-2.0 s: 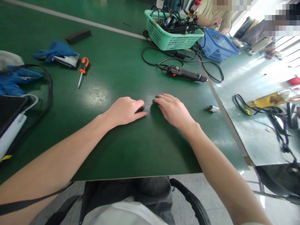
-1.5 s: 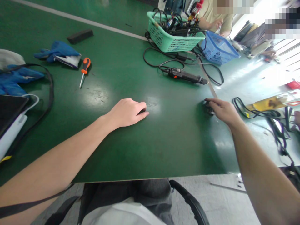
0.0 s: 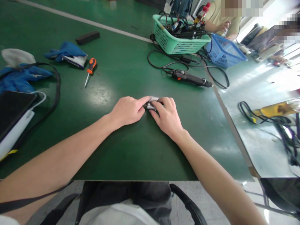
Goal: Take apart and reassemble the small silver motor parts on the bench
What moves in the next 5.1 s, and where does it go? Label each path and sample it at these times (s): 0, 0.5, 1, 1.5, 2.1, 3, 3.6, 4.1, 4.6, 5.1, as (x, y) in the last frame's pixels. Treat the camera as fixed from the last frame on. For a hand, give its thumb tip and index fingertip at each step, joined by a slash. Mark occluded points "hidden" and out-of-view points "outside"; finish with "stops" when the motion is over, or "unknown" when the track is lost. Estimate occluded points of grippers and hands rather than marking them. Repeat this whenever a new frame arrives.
small silver cylindrical motor: (151, 107) (161, 113) (159, 114) stops
left hand: (142, 106)/(150, 97) (144, 106)/(152, 98) (144, 108)/(150, 100) (148, 117)/(145, 116) stops
right hand: (152, 111)/(149, 104) (157, 117)/(154, 111) (156, 118)/(153, 111) (155, 120)/(152, 113) stops

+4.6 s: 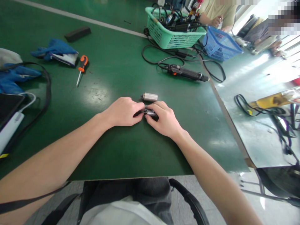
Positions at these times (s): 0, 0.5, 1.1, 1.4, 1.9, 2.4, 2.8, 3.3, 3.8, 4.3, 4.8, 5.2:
small silver cylindrical motor: (150, 97) (150, 97) (150, 97) (150, 97) (150, 97) (150, 97) (150, 97) (150, 97) (150, 97) (147, 99) (148, 110) (150, 110)
small silver cylindrical motor: (150, 112) (150, 111) (150, 111) (150, 111) (150, 111) (150, 111) (150, 109) (207, 108) (211, 108) (217, 108) stops
left hand: (142, 114)/(138, 114) (141, 113)/(138, 113) (142, 113)/(138, 112) (141, 113)/(139, 112) (142, 113)/(139, 112) (142, 113)/(139, 112) (144, 114)/(139, 113) (142, 113)/(139, 112) (140, 112)/(138, 112) (141, 111)/(137, 113) (141, 112)/(141, 106) (141, 110)/(140, 106)
right hand: (148, 116)/(145, 111) (148, 115)/(145, 110) (149, 114)/(145, 109) (149, 114)/(144, 109) (150, 115)/(144, 109) (149, 115)/(144, 110) (151, 117)/(139, 114) (203, 110)/(198, 105) (210, 104)/(207, 96) (143, 102)/(141, 97) (145, 113)/(142, 105) (146, 113)/(142, 106)

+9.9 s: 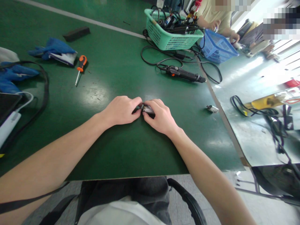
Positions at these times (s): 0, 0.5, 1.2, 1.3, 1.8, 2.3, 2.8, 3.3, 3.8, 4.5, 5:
small silver cylindrical motor: (148, 109) (156, 108) (207, 101) (204, 101) (178, 100) (142, 97) (148, 99) stops
small silver cylindrical motor: (213, 109) (213, 109) hidden hidden hidden (131, 102) (149, 108) (148, 111) stops
left hand: (140, 109)/(138, 107) (142, 111)/(139, 105) (138, 110)/(136, 107) (137, 109)/(136, 107) (130, 100)/(133, 97) (131, 102)/(135, 95) (135, 103)/(143, 94) (136, 104)/(141, 94) (140, 113)/(138, 111) stops
right hand: (145, 113)/(142, 106) (156, 110)/(149, 107) (207, 104)/(203, 100) (204, 105)/(200, 101) (142, 101)/(135, 97) (145, 108)/(141, 99) (149, 113)/(146, 109) (147, 116)/(144, 108) (145, 116)/(142, 111) stops

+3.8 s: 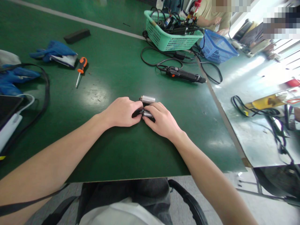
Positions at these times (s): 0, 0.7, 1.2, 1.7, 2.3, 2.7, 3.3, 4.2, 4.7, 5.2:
small silver cylindrical motor: (147, 113) (148, 113) (149, 113) (149, 112) (148, 112) (148, 112) (149, 112) (149, 113) (175, 111) (207, 107)
right hand: (145, 117)/(142, 112) (144, 116)/(143, 111) (145, 116)/(143, 110) (146, 116)/(143, 110) (147, 115)/(143, 110) (147, 115)/(144, 110) (147, 115)/(144, 109) (148, 115)/(143, 110) (175, 113)/(170, 109) (202, 110)/(200, 102)

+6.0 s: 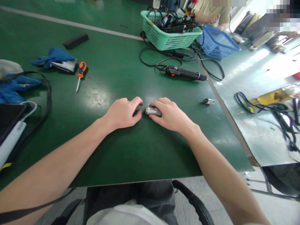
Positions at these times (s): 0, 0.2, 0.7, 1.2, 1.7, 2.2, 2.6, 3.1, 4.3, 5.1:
small silver cylindrical motor: (152, 111) (153, 112) (150, 115) (148, 116) (148, 116) (150, 116) (149, 117) (148, 116) (147, 117) (177, 90)
left hand: (140, 111)/(140, 105) (142, 115)/(141, 111) (142, 116)/(139, 114) (141, 117)/(137, 117) (141, 115)/(138, 115) (141, 115)/(138, 115) (141, 115)/(138, 115) (141, 115)/(138, 115) (139, 112)/(136, 111) (138, 112)/(136, 113)
right hand: (151, 115)/(150, 109) (152, 117)/(150, 110) (147, 118)/(144, 114) (146, 118)/(145, 116) (148, 117)/(147, 118) (147, 117)/(146, 117) (147, 116)/(147, 117) (145, 116)/(144, 116) (145, 116)/(143, 116) (175, 92)/(172, 91)

